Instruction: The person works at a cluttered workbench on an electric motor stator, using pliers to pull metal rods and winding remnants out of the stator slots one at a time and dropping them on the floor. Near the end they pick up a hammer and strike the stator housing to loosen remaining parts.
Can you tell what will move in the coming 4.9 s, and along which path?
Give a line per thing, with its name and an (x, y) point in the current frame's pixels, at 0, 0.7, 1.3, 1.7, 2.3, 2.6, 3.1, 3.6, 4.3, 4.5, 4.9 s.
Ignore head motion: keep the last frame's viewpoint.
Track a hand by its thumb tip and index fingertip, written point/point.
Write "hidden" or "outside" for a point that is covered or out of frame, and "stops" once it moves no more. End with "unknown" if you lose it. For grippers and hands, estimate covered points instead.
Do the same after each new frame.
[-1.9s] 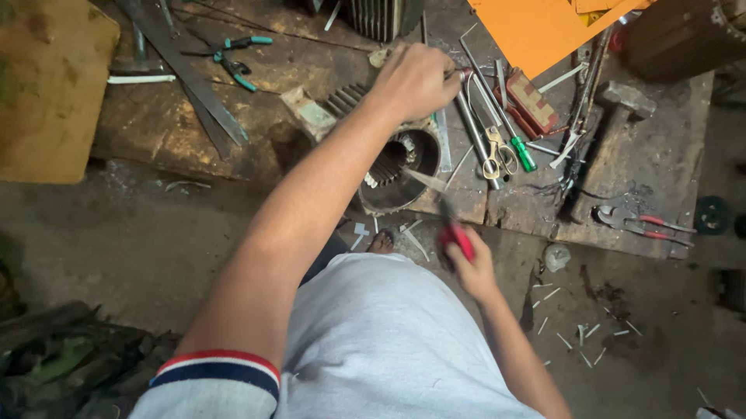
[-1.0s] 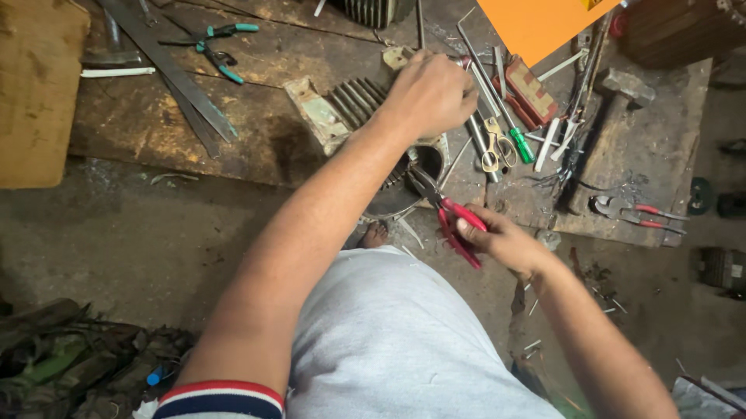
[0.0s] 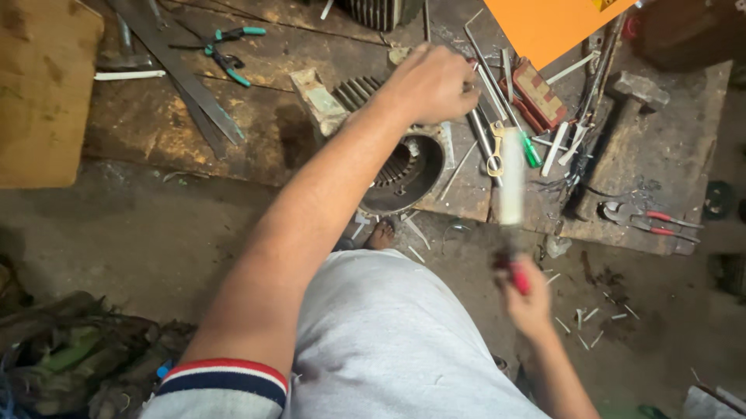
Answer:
finned metal motor stator housing: (379, 142) (384, 137) (393, 138) (388, 137) (396, 134) (402, 135) (397, 134) (390, 134) (395, 135) stops
large red-handled pliers: (511, 262) (468, 201) (464, 199) (525, 258) (479, 194) (487, 185) (463, 196) (595, 249) (474, 201) (482, 197) (474, 195)
white insulation strip: hidden hidden hidden (529, 176) (558, 186) stops
left hand: (475, 94)/(464, 90) (487, 103)/(474, 100) (491, 111)/(477, 110) (482, 104)/(468, 105) (498, 116)/(482, 111) (506, 125)/(490, 114) (500, 118)/(489, 105) (493, 104)/(481, 96) (500, 113)/(486, 106) (499, 118)/(488, 108) (501, 127)/(484, 119)
right hand: (502, 270)/(498, 252) (471, 218)/(470, 219) (479, 224)/(481, 197) (504, 261)/(507, 247) (495, 218)/(482, 208) (506, 208)/(504, 211) (477, 215)/(477, 187) (570, 254)/(552, 243) (485, 214)/(475, 219) (490, 213)/(488, 218) (478, 218)/(490, 200)

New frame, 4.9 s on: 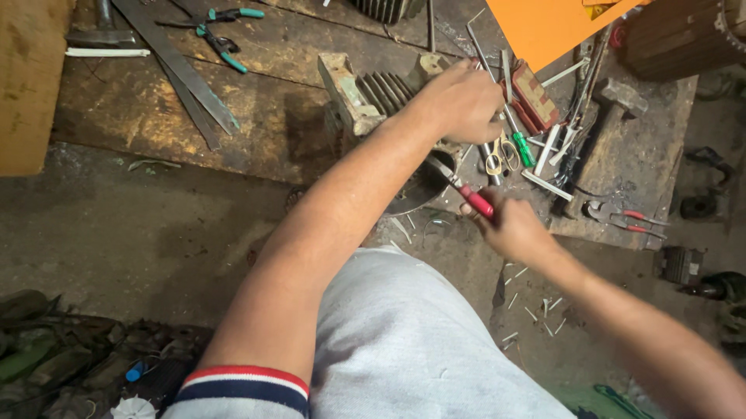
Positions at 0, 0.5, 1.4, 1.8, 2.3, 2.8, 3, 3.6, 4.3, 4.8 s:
large red-handled pliers: (464, 191) (448, 210) (472, 204) (460, 197) (448, 210) (414, 218) (423, 217) (405, 214) (420, 203) (423, 199)
left hand: (494, 126)/(477, 117) (490, 121)/(475, 110) (499, 141)/(484, 126) (500, 136)/(486, 120) (484, 100)/(471, 92) (472, 92)/(466, 85) (474, 94)/(455, 102) (479, 98)/(469, 94) (463, 76)/(446, 91) (472, 74)/(452, 83)
right hand: (468, 213)/(479, 197) (455, 233)/(455, 218) (481, 224)/(471, 216) (470, 221)/(468, 212) (457, 239)/(448, 224) (427, 241)/(424, 239) (426, 228)/(421, 235) (418, 230)/(420, 211) (437, 231)/(425, 218) (449, 218)/(448, 200)

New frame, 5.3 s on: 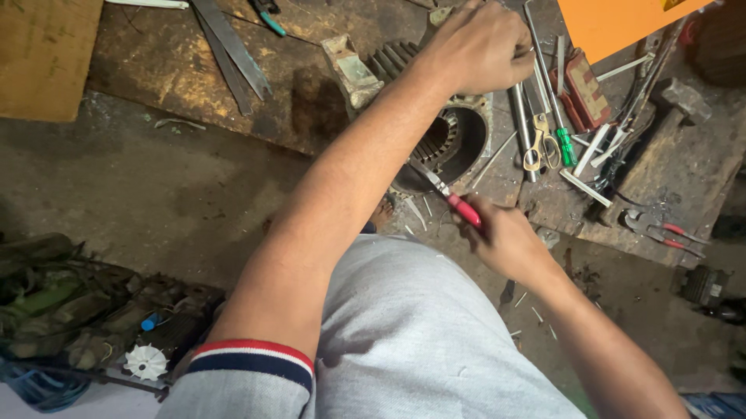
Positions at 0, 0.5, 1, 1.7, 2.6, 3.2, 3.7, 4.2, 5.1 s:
finned metal motor stator housing: (422, 116) (423, 117) (420, 121) (378, 125) (346, 71) (376, 93) (395, 102) (403, 107) (401, 107)
large red-handled pliers: (451, 198) (460, 202) (439, 201) (468, 200) (472, 189) (464, 160) (462, 142) (448, 154) (510, 150)
left hand: (522, 54)/(501, 60) (523, 62)/(505, 70) (521, 69)/(494, 73) (425, 7)/(418, 7) (235, 17)/(262, 41) (371, 29)/(346, 4) (393, 49)/(382, 30) (405, 55)/(394, 36) (405, 56)/(394, 37)
right hand: (465, 224)/(463, 209) (467, 219)/(463, 218) (441, 218)/(450, 212) (454, 210)/(458, 211) (462, 212)/(474, 192) (491, 187)/(487, 160) (503, 175)/(483, 145) (457, 179)/(477, 170) (523, 188)/(543, 173)

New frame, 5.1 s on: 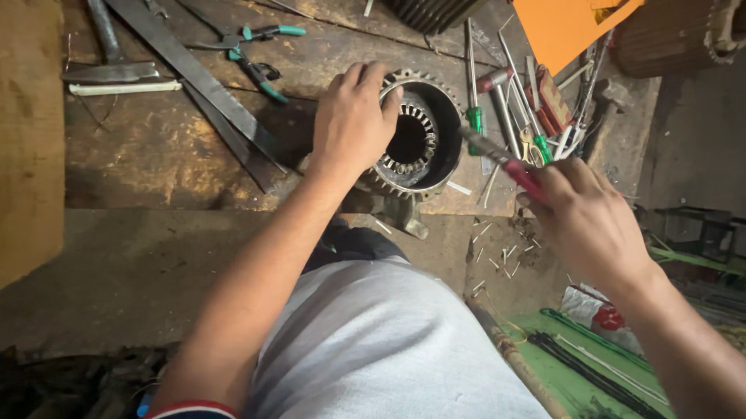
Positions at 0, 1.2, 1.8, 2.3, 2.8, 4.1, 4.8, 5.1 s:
large red-handled pliers: (511, 166) (498, 163) (498, 161) (510, 155) (516, 128) (513, 147) (490, 144) (496, 144)
left hand: (399, 91)/(383, 73) (413, 92)/(397, 72) (418, 93)/(402, 71) (416, 95)/(402, 76) stops
right hand: (531, 199)/(543, 183) (536, 189)/(522, 148) (534, 174)/(500, 142) (549, 169)/(522, 149) (527, 138)/(498, 114) (535, 142)/(487, 132) (523, 153)/(482, 131) (535, 149)/(488, 125)

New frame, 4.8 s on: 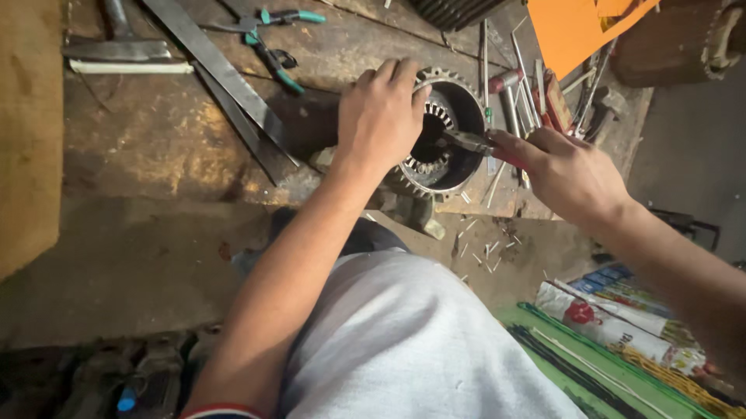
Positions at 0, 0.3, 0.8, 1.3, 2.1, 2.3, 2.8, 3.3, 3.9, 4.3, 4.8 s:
finned metal motor stator housing: (420, 140) (419, 139) (420, 137) (420, 140) (412, 132) (417, 134) (400, 134) (407, 133) stops
large red-handled pliers: (495, 145) (504, 146) (491, 157) (488, 178) (555, 221) (496, 238) (486, 220) (480, 214) (478, 151) (498, 159) (498, 159)
teal and black long-nose pliers: (265, 38) (265, 38) (265, 38) (265, 38) (265, 38) (265, 38) (265, 38) (265, 38) (265, 38) (249, 27) (497, 50)
white insulation strip: hidden hidden hidden (444, 137) (536, 113) (469, 163) (469, 163) (469, 163) hidden hidden hidden
left hand: (427, 90)/(413, 70) (424, 89)/(409, 69) (428, 86)/(412, 64) (422, 91)/(408, 69) (362, 84)/(352, 63) (335, 125)/(331, 106) (336, 177)/(320, 143) (312, 186)/(294, 159) (205, 56)/(196, 15) (193, 29)/outside (319, 63)/(323, 50)
right hand: (528, 156)/(488, 132) (539, 152)/(495, 126) (523, 167)/(532, 143) (477, 192)/(475, 208) (533, 218)/(516, 220) (470, 236)/(461, 233) (452, 229)/(453, 212) (456, 220)/(455, 198) (464, 151)/(478, 122) (458, 214)/(471, 196) (442, 212)/(487, 180)

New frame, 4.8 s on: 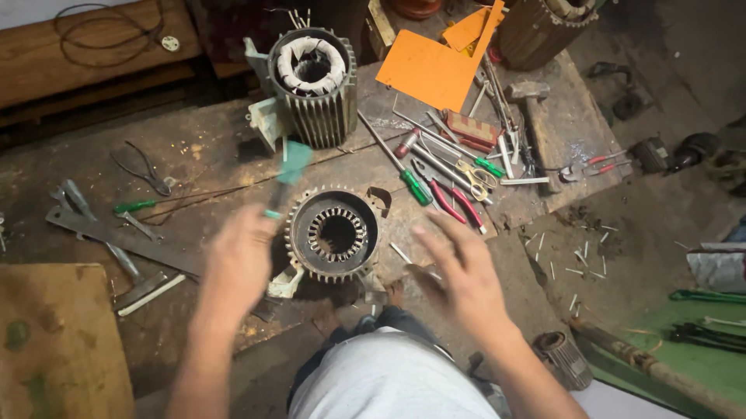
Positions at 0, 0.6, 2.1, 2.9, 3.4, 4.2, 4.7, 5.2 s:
finned metal motor stator housing: (333, 235) (327, 238) (294, 220) (325, 198) (315, 202) (382, 222) stops
teal and black long-nose pliers: (286, 180) (467, 234) (510, 224) (472, 236) (530, 266) (463, 250) (458, 247) (447, 247)
left hand: (263, 222)/(264, 211) (317, 198)/(282, 186) (261, 180)/(231, 195) (320, 147)/(293, 147) (309, 158)/(282, 153) (404, 196)/(402, 166) (408, 199)/(392, 174) (396, 192)/(380, 166)
right hand: (413, 269)/(417, 227) (465, 257)/(469, 228) (501, 238)/(499, 226) (472, 248)/(465, 225) (522, 281)/(521, 259) (474, 249)/(464, 235) (470, 245)/(459, 233) (457, 252)/(444, 230)

